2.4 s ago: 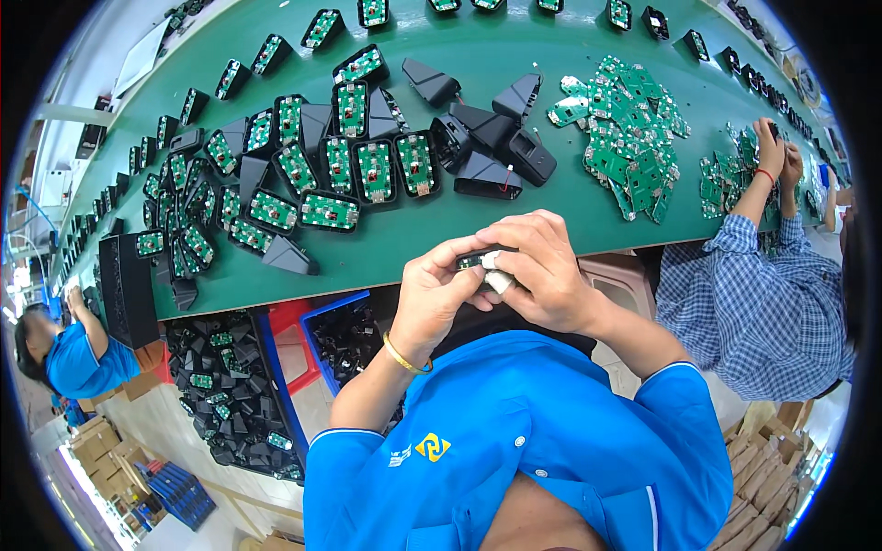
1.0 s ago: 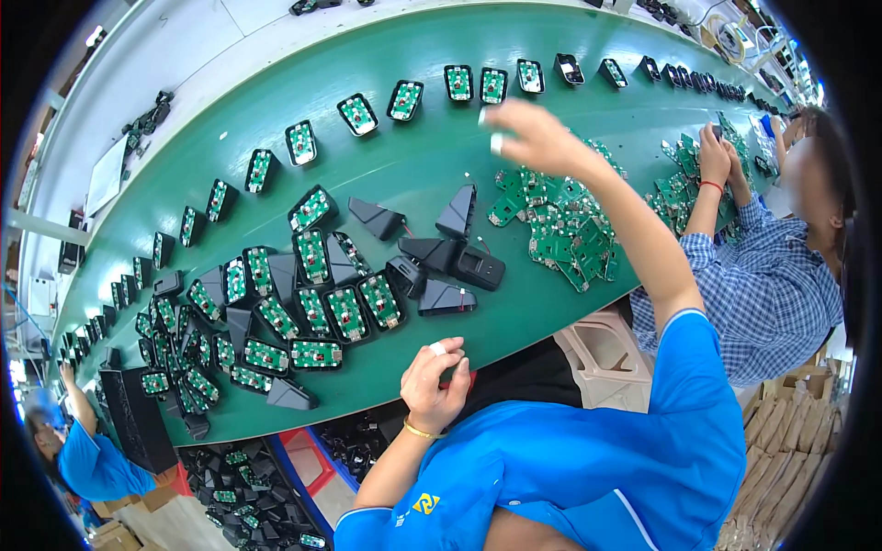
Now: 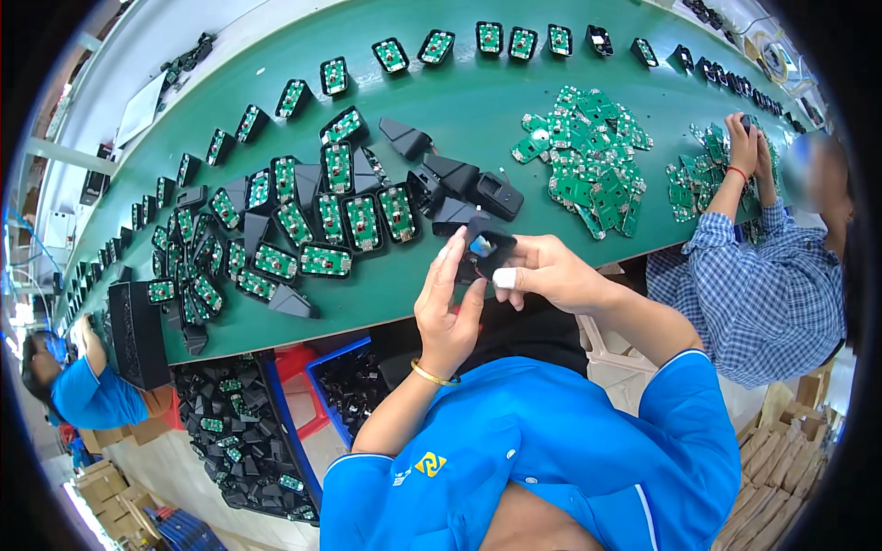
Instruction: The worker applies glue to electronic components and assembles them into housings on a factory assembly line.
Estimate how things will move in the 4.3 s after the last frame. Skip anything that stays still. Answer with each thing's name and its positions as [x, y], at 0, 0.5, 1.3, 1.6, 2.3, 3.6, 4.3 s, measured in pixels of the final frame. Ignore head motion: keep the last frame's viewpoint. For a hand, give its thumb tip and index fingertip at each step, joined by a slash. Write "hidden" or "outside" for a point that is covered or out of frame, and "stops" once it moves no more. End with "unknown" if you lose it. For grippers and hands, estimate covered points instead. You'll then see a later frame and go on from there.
black plastic housing: [484, 251] [489, 272] [488, 278] [470, 273] [474, 270] [476, 290] [455, 263]
green circuit board: hidden hidden [556, 114] [564, 142] [485, 278] [478, 297] [458, 263]
left hand: [485, 286]/[464, 239] [484, 297]/[473, 254] [482, 311]/[471, 259] [465, 303]/[457, 255] [480, 313]/[466, 257] [469, 308]/[468, 275] [450, 280]/[440, 249]
right hand: [498, 277]/[483, 266] [508, 283]/[507, 272] [560, 114]/[552, 101] [588, 143]/[579, 132] [512, 269]/[498, 257] [501, 294]/[484, 270] [475, 287]/[472, 275]

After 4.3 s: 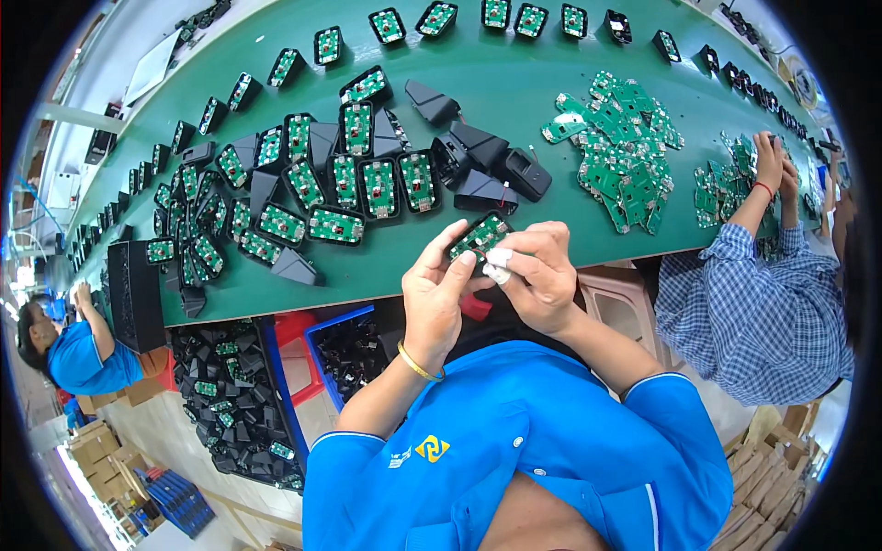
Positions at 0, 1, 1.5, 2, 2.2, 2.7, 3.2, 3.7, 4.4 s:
black plastic housing: [480, 240] [474, 236] [475, 238] [476, 237] [471, 233] [476, 248] [478, 271] [489, 270] [494, 272]
green circuit board: [481, 240] [476, 244] [484, 244] [481, 247] [480, 247] [477, 249] [474, 271] [478, 277] [483, 276]
left hand: [471, 257]/[462, 224] [475, 264]/[463, 228] [479, 267]/[468, 231] [479, 269]/[472, 232] [478, 271]/[471, 236] [470, 270]/[467, 230] [479, 281]/[487, 241] [490, 282]/[491, 250] [491, 284]/[494, 254]
right hand: [496, 266]/[495, 254] [499, 256]/[496, 246] [502, 263]/[502, 258] [499, 260]/[506, 260] [491, 257]/[497, 258] [509, 280]/[502, 266] [492, 275]/[493, 266] [498, 285]/[500, 272] [507, 289]/[504, 276]

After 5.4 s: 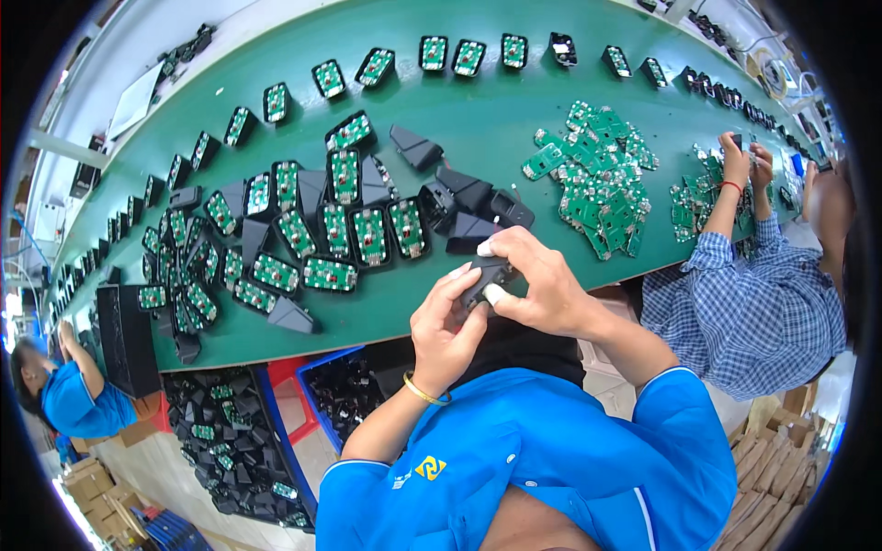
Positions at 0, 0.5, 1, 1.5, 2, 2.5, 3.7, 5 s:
black plastic housing: [485, 281] [542, 55] [531, 50] stops
green circuit board: [529, 114] [541, 54] [531, 49] stops
black plastic housing: [562, 50] [562, 50] [578, 50] [513, 283] [491, 287] [481, 281] [494, 299] [474, 317]
green circuit board: [543, 163] [543, 163] [543, 163] [543, 163] [540, 147] [516, 297] [493, 302] [470, 319]
left hand: [485, 310]/[476, 273] [478, 303]/[477, 280] [482, 306]/[484, 293] [496, 310]/[493, 276] [481, 320]/[469, 275] [479, 311]/[476, 289] [491, 329]/[481, 276] [459, 322]/[462, 292]
right hand: [500, 284]/[487, 242] [542, 66]/[533, 39] [563, 50]/[565, 51] [516, 260]/[506, 239] [549, 161]/[535, 143] [530, 285]/[512, 274] [514, 284]/[492, 280] [486, 315]/[477, 294]

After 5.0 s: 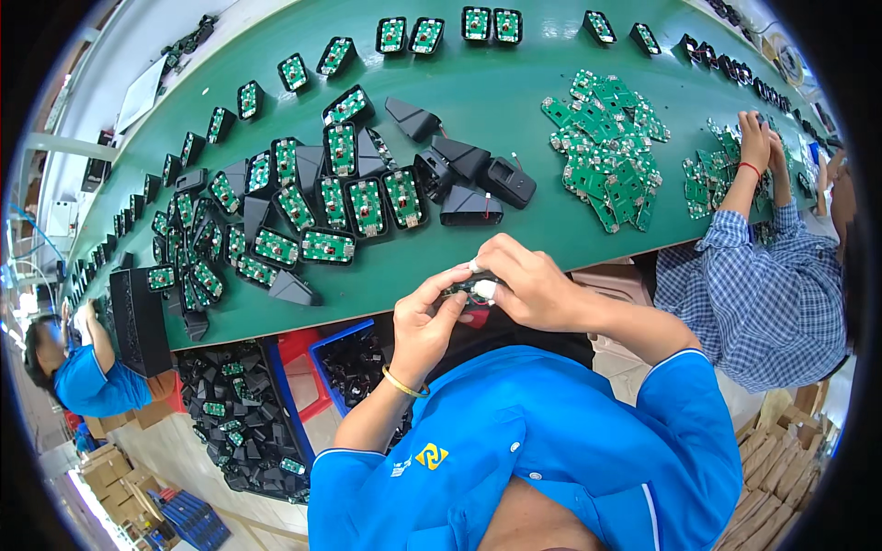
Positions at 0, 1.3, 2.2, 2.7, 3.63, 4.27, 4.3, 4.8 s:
black plastic housing: [471, 289] [500, 266] [447, 265] [449, 265] [452, 263] [461, 290] [461, 289] [470, 284]
green circuit board: [470, 292] [496, 268] [444, 278] [459, 268] hidden [458, 288] stops
left hand: [462, 298]/[465, 267] [462, 288]/[449, 258] [465, 281]/[454, 251] [467, 285]/[455, 254] [470, 293]/[468, 263] [473, 296]/[481, 256] [473, 296]/[480, 256] [489, 294]/[484, 255]
right hand: [489, 290]/[478, 267] [718, 330]/[709, 348] [467, 283]/[466, 270] [488, 277]/[488, 273] [480, 279]/[487, 276] [491, 293]/[479, 279] [490, 293]/[480, 279] [492, 291]/[493, 283]

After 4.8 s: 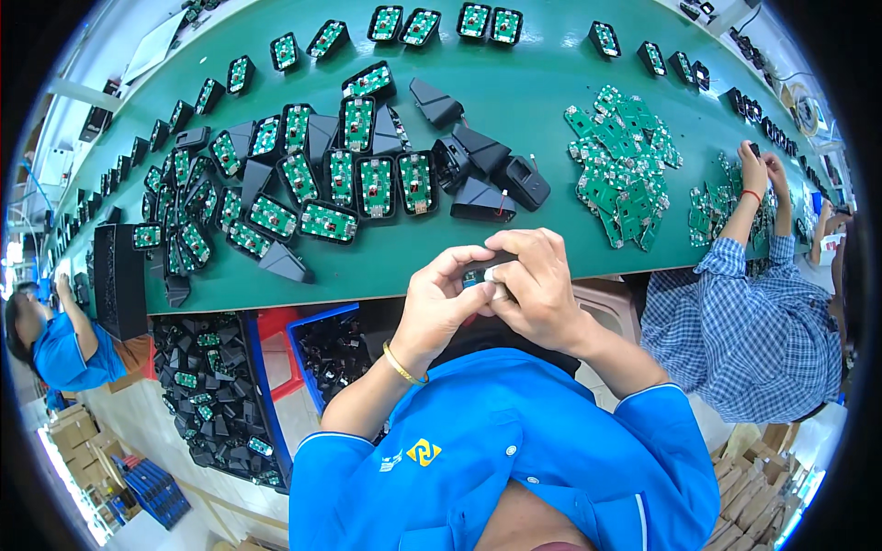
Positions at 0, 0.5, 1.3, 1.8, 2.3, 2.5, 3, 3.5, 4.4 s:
black plastic housing: [487, 271] [484, 279] [554, 149] [543, 17] stops
green circuit board: [475, 278] [475, 281] [532, 70] [544, 16] stops
black plastic housing: [524, 182] [524, 182] [524, 182] [524, 182] [534, 166] [521, 211] [502, 275] [492, 274] [486, 270]
left hand: [490, 286]/[489, 247] [485, 292]/[491, 260] [480, 265]/[478, 231] [460, 258]/[459, 250] [474, 266]/[464, 242] [511, 275]/[491, 225] [502, 299]/[500, 246] [487, 300]/[489, 261] [484, 295]/[485, 259]
right hand: [492, 284]/[496, 276] [498, 295]/[500, 284] [523, 185]/[521, 141] [533, 46]/[533, 19] [535, 199]/[536, 145] [543, 230]/[533, 163] [524, 252]/[503, 233] [522, 245]/[512, 227] [561, 133]/[555, 108]

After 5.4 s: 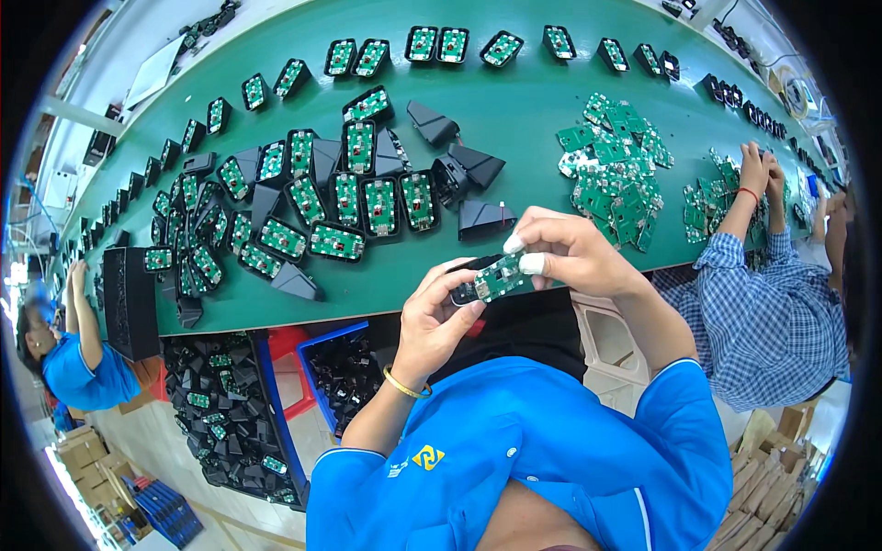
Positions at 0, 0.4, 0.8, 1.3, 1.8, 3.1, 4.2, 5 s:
black plastic housing: [475, 280] [476, 280] [482, 283] [490, 287] [489, 288] [487, 293] [474, 258] [468, 263]
green circuit board: [504, 275] [497, 283] [492, 289] [490, 290] [489, 293] [485, 296] hidden [470, 266]
left hand: [479, 306]/[478, 275] [479, 309]/[479, 278] [486, 315]/[485, 272] [482, 312]/[479, 264] [474, 309]/[481, 270] [469, 308]/[472, 272] [467, 290]/[459, 252] [462, 288]/[454, 248]
right hand: [527, 267]/[510, 258] [522, 273]/[506, 262] [517, 279]/[501, 269] [516, 281]/[501, 268] [508, 297]/[497, 264] [502, 296]/[488, 269] [465, 287]/[463, 277] [487, 277]/[485, 271]

